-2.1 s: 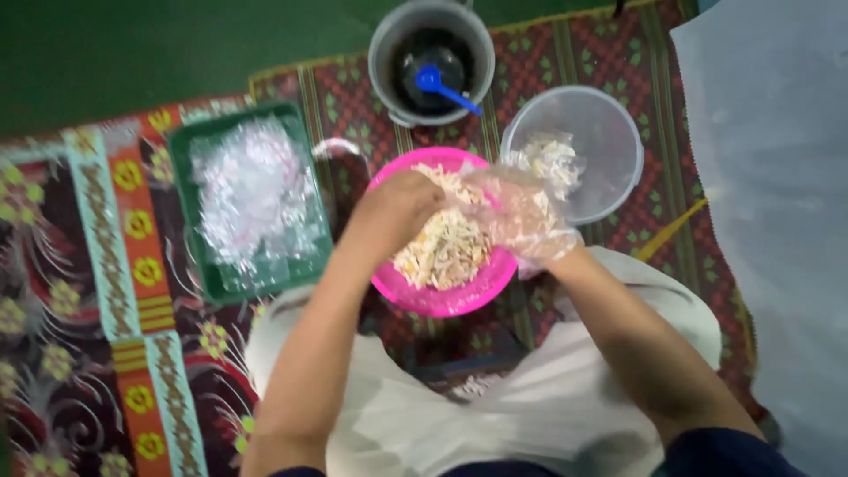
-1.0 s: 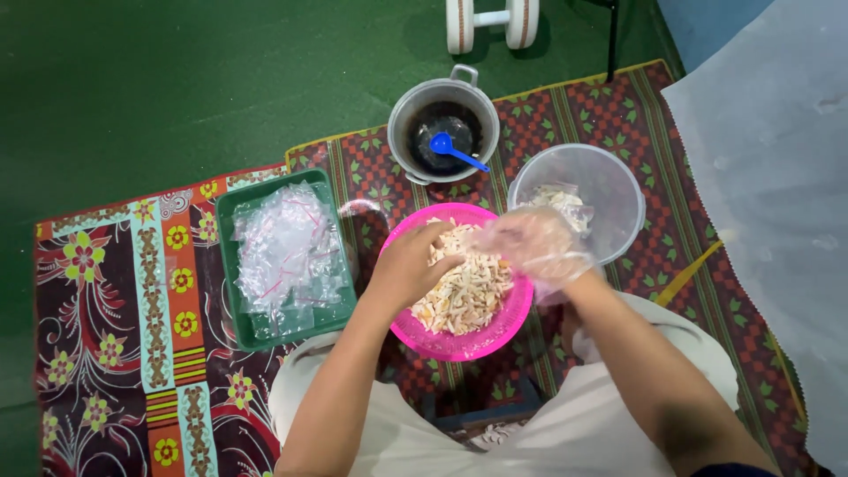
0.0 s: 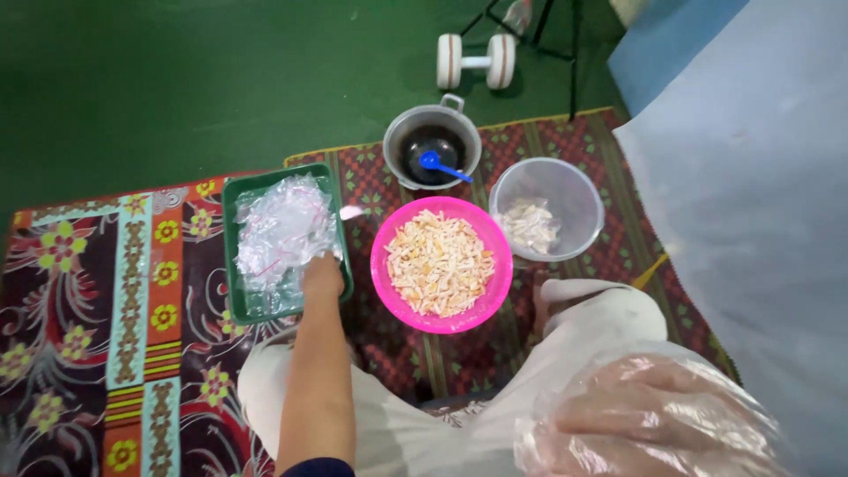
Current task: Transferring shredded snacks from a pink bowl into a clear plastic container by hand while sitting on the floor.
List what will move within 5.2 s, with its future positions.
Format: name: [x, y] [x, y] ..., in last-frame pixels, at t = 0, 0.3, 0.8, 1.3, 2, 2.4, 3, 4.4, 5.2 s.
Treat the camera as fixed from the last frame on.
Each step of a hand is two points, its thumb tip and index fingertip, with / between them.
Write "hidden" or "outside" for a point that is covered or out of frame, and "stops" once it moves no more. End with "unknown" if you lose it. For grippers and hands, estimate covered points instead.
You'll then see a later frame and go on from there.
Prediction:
small clear zip bag: hidden hidden hidden hidden [323, 243] [426, 235] [449, 242] [448, 247] [447, 253]
left hand: [334, 272]/[329, 261] [331, 264]/[334, 262] [323, 265]/[324, 259] [320, 268]/[324, 268] [323, 267]/[329, 269] [409, 241]/[413, 217] [435, 248]/[436, 248] [441, 253]/[440, 255] [442, 260]/[444, 252]

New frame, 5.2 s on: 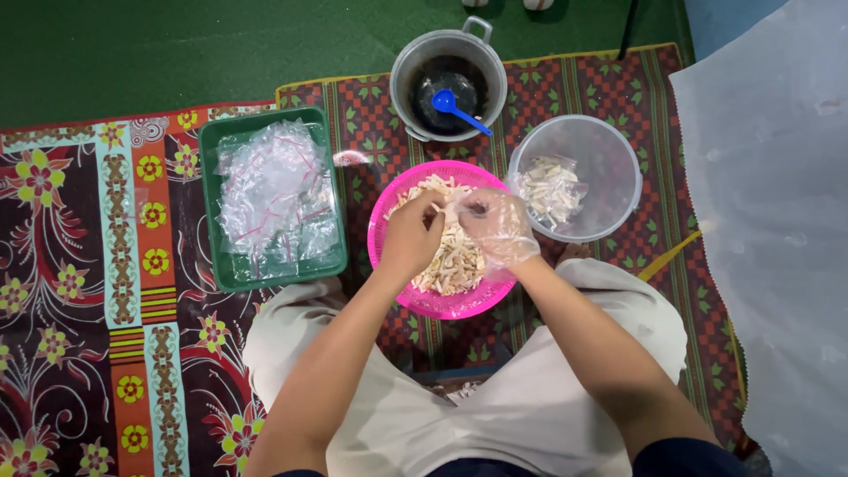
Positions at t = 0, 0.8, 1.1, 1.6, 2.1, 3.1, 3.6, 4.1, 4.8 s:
small clear zip bag: [449, 208] [430, 203] [409, 196] [409, 197] [409, 199] [404, 199] [406, 199] [428, 206] [428, 202]
pinch of snack sticks: hidden hidden hidden hidden hidden hidden [468, 257] [446, 204] hidden
left hand: [442, 218]/[445, 208] [414, 218]/[417, 214] [406, 205]/[403, 201] [397, 208]/[398, 205] [402, 205]/[397, 200] [395, 203]/[394, 204] [399, 202]/[395, 203] [415, 217]/[418, 217] [419, 210]/[417, 209]
right hand: [458, 214]/[462, 205] [479, 201]/[473, 197] [482, 226]/[476, 208] [469, 266]/[466, 208] [457, 245]/[457, 229] [470, 273]/[479, 262] [474, 271]/[479, 269] [458, 212]/[450, 198] [458, 222]/[461, 237]

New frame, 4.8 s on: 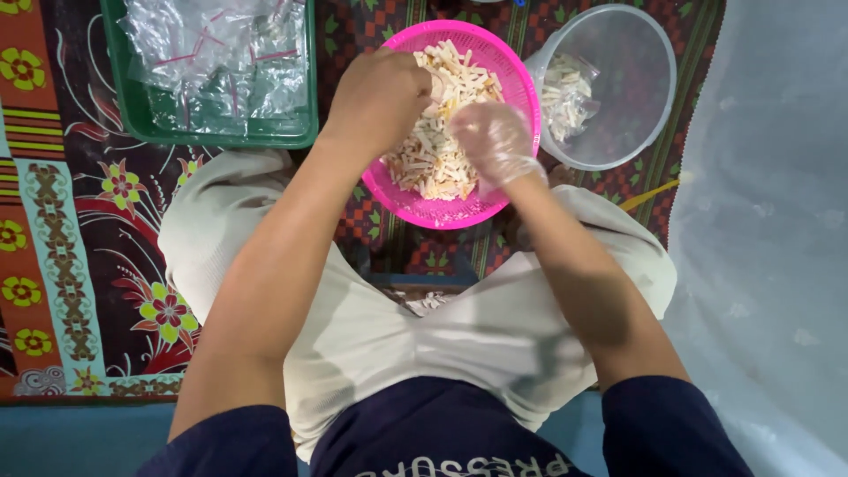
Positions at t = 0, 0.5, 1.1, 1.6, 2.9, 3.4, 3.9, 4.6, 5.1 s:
small clear zip bag: [436, 87] [413, 79] [436, 100] [419, 96] [448, 116] [602, 94] hidden hidden hidden
small clear zip bag: hidden hidden hidden hidden hidden hidden hidden [352, 24] [502, 71]
pinch of snack sticks: hidden [429, 127] [442, 102] hidden hidden hidden hidden hidden hidden
left hand: [423, 95]/[420, 93] [403, 86]/[401, 82] [412, 100]/[415, 100] [416, 94]/[413, 92] [435, 117]/[435, 107] [344, 80]/[336, 52] [243, 99]/[239, 74] [344, 58]/[351, 55] [501, 76]/[505, 55]
right hand: [459, 121]/[458, 140] [432, 129]/[428, 134] [445, 109]/[454, 105] [474, 98]/[470, 82] [458, 119]/[455, 112] [694, 72]/[702, 83] [661, 56]/[675, 55] [527, 108]/[538, 72] [517, 84]/[523, 75]

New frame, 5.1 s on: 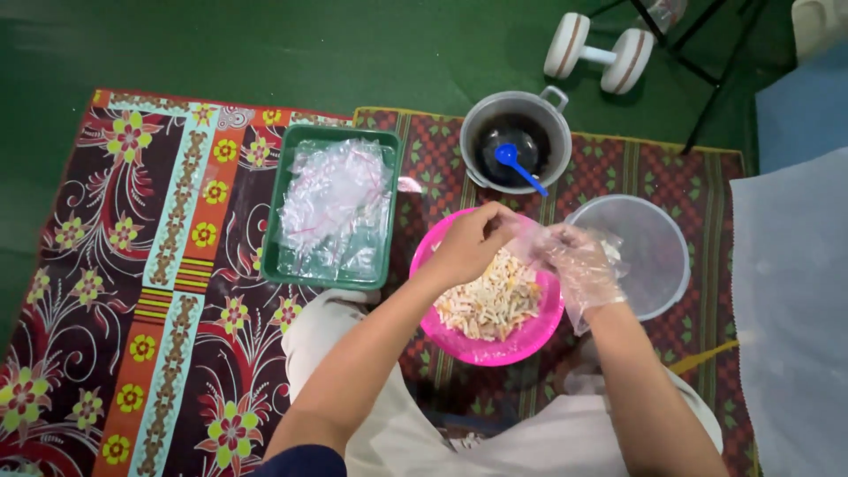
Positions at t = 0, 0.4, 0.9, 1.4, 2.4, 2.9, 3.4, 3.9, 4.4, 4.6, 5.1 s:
small clear zip bag: [521, 235] [511, 238] [515, 241] [518, 238] [518, 246] [514, 258] [505, 246] [518, 256] [516, 254] [514, 262] [496, 250]
left hand: [513, 234]/[517, 223] [499, 217]/[498, 225] [501, 223]/[499, 231] [512, 232]/[503, 227] [506, 248]/[514, 219] [498, 261]/[500, 258] [504, 266]/[500, 266] [511, 267]/[504, 265] [495, 266]/[509, 264] [492, 280]/[507, 275] [474, 256]/[477, 262]
right hand: [537, 245]/[542, 239] [533, 243]/[537, 240] [538, 247]/[543, 242] [526, 250]/[537, 234] [532, 253]/[533, 248] [526, 260]/[526, 252] [508, 255]/[520, 244] [514, 256]/[519, 249] [514, 261]/[521, 253] [519, 273]/[520, 265] [517, 257]/[519, 250]

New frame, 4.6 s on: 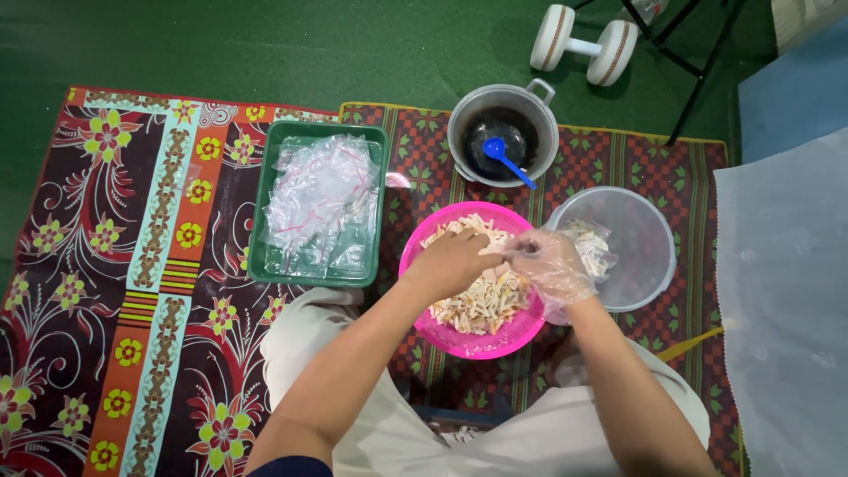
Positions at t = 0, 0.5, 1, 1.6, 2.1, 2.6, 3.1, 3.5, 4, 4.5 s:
small clear zip bag: [501, 248] [482, 236] [443, 205] [431, 202] [470, 227] [485, 242] [487, 245] [466, 221] [453, 221] [462, 230]
pinch of snack sticks: hidden hidden hidden [486, 256] [497, 241] [493, 253] hidden hidden hidden hidden
pinch of snack sticks: hidden hidden hidden hidden hidden hidden hidden hidden [522, 279] [495, 233]
left hand: [479, 267]/[494, 261] [460, 243]/[464, 250] [447, 219]/[438, 216] [434, 210]/[427, 205] [456, 237]/[456, 239] [470, 256]/[471, 257] [467, 260]/[466, 264] [452, 235]/[453, 230] [441, 229]/[440, 231] [452, 241]/[450, 242]
right hand: [506, 259]/[507, 251] [504, 243]/[505, 235] [483, 264]/[490, 255] [483, 263]/[488, 249] [511, 248]/[505, 236] [507, 254]/[497, 245] [506, 250]/[504, 241] [512, 279]/[515, 275] [519, 279]/[526, 276] [499, 240]/[499, 235]

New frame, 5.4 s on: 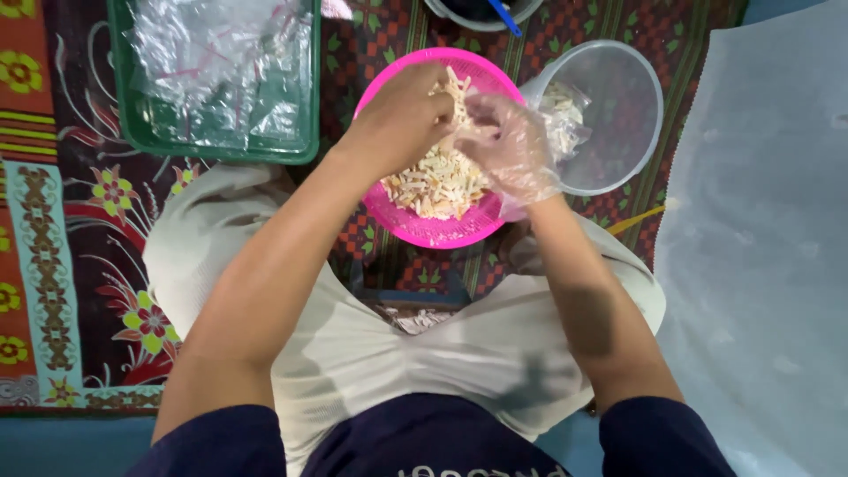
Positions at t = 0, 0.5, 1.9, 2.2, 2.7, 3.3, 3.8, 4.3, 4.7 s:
small clear zip bag: hidden hidden hidden hidden [214, 26] [496, 109] [499, 114] [493, 138] [496, 153]
left hand: [444, 123]/[444, 118] [456, 132]/[468, 110] [252, 117]/[254, 82] [212, 97]/[205, 98] [216, 68]/[223, 66] [476, 122]/[480, 113] [490, 139]/[482, 130] [475, 133]/[492, 132] [477, 150]/[475, 146]
right hand: [460, 146]/[470, 102] [463, 131]/[461, 118] [571, 98]/[582, 91] [563, 100]/[571, 95] [555, 120]/[554, 110] [495, 131]/[497, 117] [497, 125]/[508, 108] [501, 132]/[500, 126] [514, 155]/[510, 137]

